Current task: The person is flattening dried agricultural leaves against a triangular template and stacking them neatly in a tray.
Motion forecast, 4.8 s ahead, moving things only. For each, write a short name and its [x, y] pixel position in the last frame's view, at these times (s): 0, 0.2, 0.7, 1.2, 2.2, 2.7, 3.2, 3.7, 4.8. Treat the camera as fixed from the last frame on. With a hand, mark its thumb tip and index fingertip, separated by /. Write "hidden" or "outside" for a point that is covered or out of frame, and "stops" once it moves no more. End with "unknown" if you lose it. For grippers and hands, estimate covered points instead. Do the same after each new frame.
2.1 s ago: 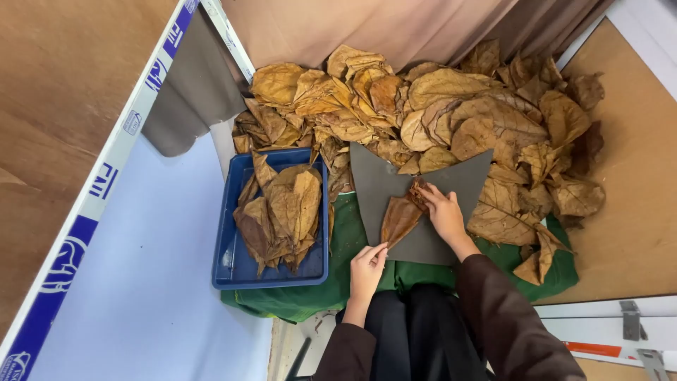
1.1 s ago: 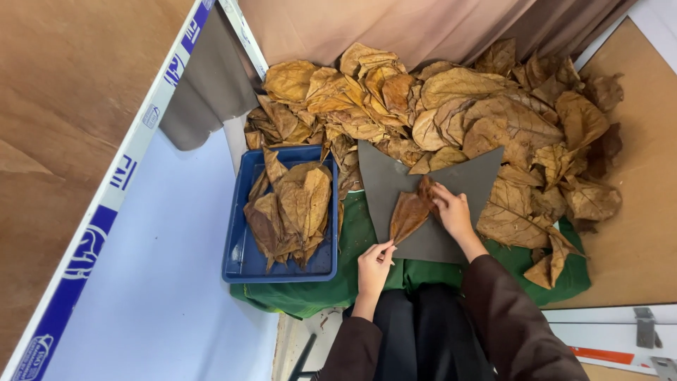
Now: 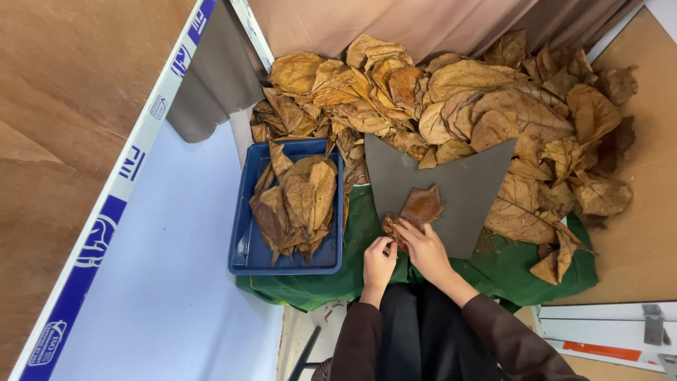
small dark brown dried leaf: [421, 207] [415, 220] [418, 214] [414, 219] [422, 215] [426, 209] [416, 216] [427, 209] [420, 215]
crumpled reddish-brown wad: [392, 226] [421, 209] [439, 191] [419, 195] [440, 189] [400, 229] [426, 183] [402, 225] [435, 195]
right hand: [408, 240]/[394, 227] [434, 218]/[422, 208] [446, 198]/[444, 187] [435, 208]/[420, 198] [455, 202]/[442, 190] [419, 246]/[401, 238] [438, 198]/[422, 189] [420, 241]/[403, 227] [449, 210]/[438, 193]

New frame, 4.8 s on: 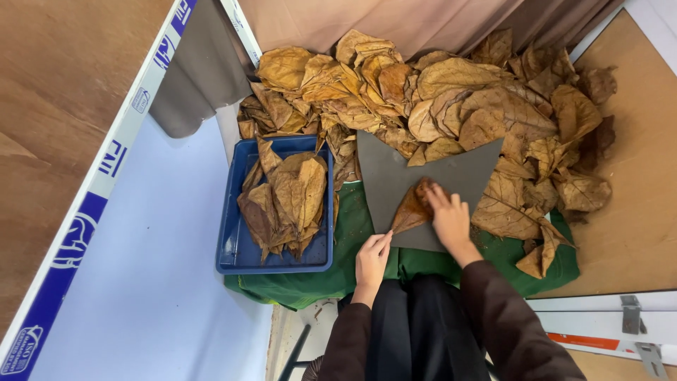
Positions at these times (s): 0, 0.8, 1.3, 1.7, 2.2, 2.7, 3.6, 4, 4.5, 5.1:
small dark brown dried leaf: [410, 212] [423, 203] [416, 208] [424, 202] [417, 208] [406, 200] [406, 206] [423, 200] [406, 212] [412, 209]
crumpled reddish-brown wad: [425, 192] [401, 219] [434, 181] [399, 215] [447, 190] [429, 202] [421, 182] [398, 203] [421, 187] [431, 186]
left hand: [388, 239]/[391, 232] [389, 238]/[394, 232] [390, 237]/[393, 231] [390, 237]/[393, 232] [388, 233]/[391, 228] [381, 228]/[381, 225] [383, 230]/[379, 233] stops
right hand: [438, 206]/[428, 189] [420, 232]/[403, 218] [441, 193]/[440, 178] [417, 230]/[401, 214] [451, 200]/[454, 185] [436, 213]/[434, 194] [430, 193]/[426, 177] [414, 218]/[401, 205] [429, 201]/[423, 186] [444, 201]/[430, 186]

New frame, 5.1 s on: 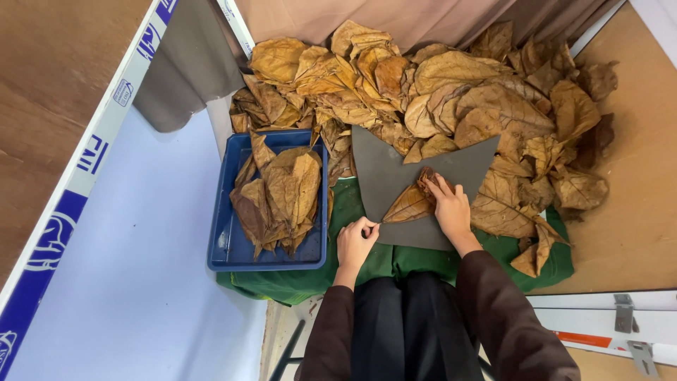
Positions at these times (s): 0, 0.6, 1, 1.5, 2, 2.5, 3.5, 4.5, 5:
small dark brown dried leaf: [408, 204] [416, 198] [407, 206] [415, 198] [397, 210] [406, 200] [393, 201] [405, 188] [400, 193]
crumpled reddish-brown wad: [427, 181] [385, 209] [429, 186] [385, 213] [395, 187] [403, 207] [393, 176] [375, 206] [418, 166]
right hand: [441, 197]/[427, 181] [391, 230]/[384, 213] [429, 201]/[428, 185] [395, 225]/[386, 210] [401, 195]/[396, 186] [411, 218]/[400, 213] [402, 187]/[394, 173] [392, 219]/[376, 211] [423, 178]/[417, 164]

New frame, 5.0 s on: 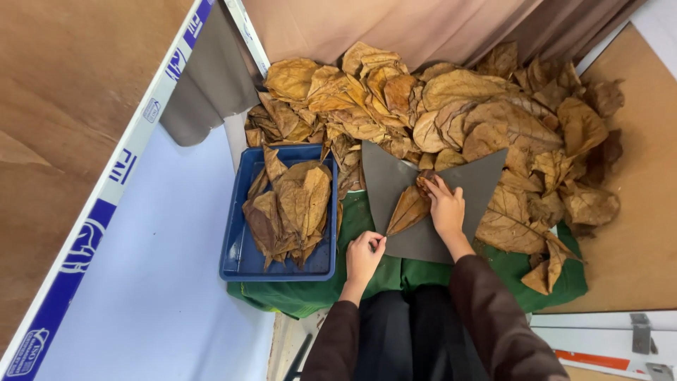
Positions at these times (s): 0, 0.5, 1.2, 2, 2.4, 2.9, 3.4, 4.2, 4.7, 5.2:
small dark brown dried leaf: [409, 208] [300, 197] [312, 196] stops
crumpled reddish-brown wad: [426, 182] [434, 189] [434, 193] [443, 196] [431, 196] [434, 191] [443, 195] [395, 228] [408, 201] [391, 234]
oval tan dried leaf: [450, 160] [450, 160] [450, 160] [455, 161] [404, 165] [402, 210] [406, 198] [402, 197] [399, 206] [401, 200]
left hand: [384, 240]/[381, 240] [298, 234]/[298, 236] [393, 207]/[389, 198] [449, 161]/[443, 156] [371, 155]/[367, 150] [389, 186]/[383, 170] [410, 233]/[390, 211] [386, 242]/[378, 217] [385, 249]/[381, 247] [382, 253]/[381, 246]
right hand: [431, 194]/[426, 180] [437, 199]/[434, 184] [436, 208]/[432, 194] [433, 206]/[432, 194] [433, 207]/[430, 193] [437, 207]/[434, 194] [447, 204]/[450, 193] [414, 242]/[395, 235] [421, 215]/[407, 204] [407, 247]/[386, 237]

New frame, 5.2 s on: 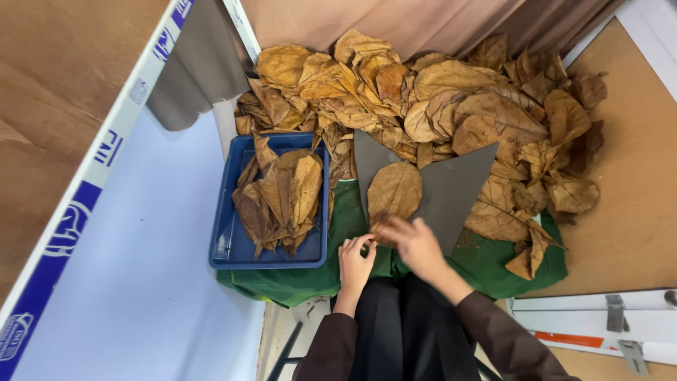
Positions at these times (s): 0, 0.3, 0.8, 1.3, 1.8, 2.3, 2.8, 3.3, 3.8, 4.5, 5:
crumpled reddish-brown wad: [384, 226] [383, 227] [405, 169] [382, 233] [410, 171] [381, 232] [423, 177] [381, 232] [406, 187] [383, 232] [416, 176]
right hand: [400, 240]/[379, 230] [398, 245]/[380, 234] [417, 181]/[400, 167] [399, 248]/[378, 235] [424, 184]/[408, 170] [397, 250]/[377, 238] [435, 192]/[421, 179] [389, 250]/[377, 234] [412, 194]/[406, 184] [398, 245]/[382, 234] [423, 184]/[419, 174]

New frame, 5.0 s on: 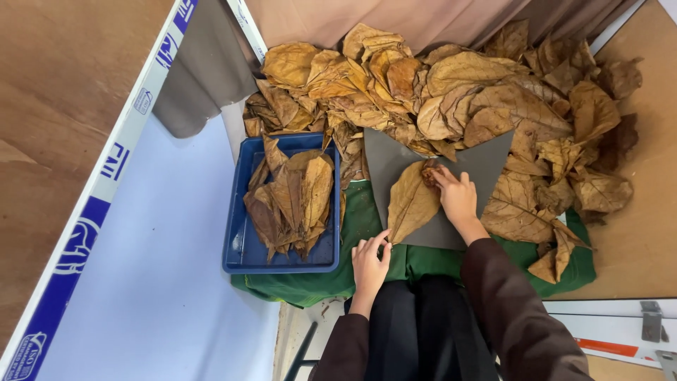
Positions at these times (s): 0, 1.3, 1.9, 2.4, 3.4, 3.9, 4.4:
crumpled reddish-brown wad: [432, 175] [431, 176] [388, 237] [422, 180] [426, 179] [381, 230] [420, 182]
oval tan dried leaf: [413, 200] [416, 205] [423, 204] [413, 216] [416, 219] [419, 206] [408, 215]
left hand: [389, 245]/[390, 232] [387, 242]/[378, 227] [391, 256]/[384, 246] [385, 253]/[379, 248] [385, 253]/[382, 249] [378, 249]/[376, 247] [382, 250]/[378, 254]
right hand: [440, 183]/[435, 172] [435, 182]/[435, 169] [402, 247]/[389, 237] [431, 188]/[423, 179] [433, 190]/[427, 180] [385, 246]/[380, 233] [421, 194]/[422, 183]

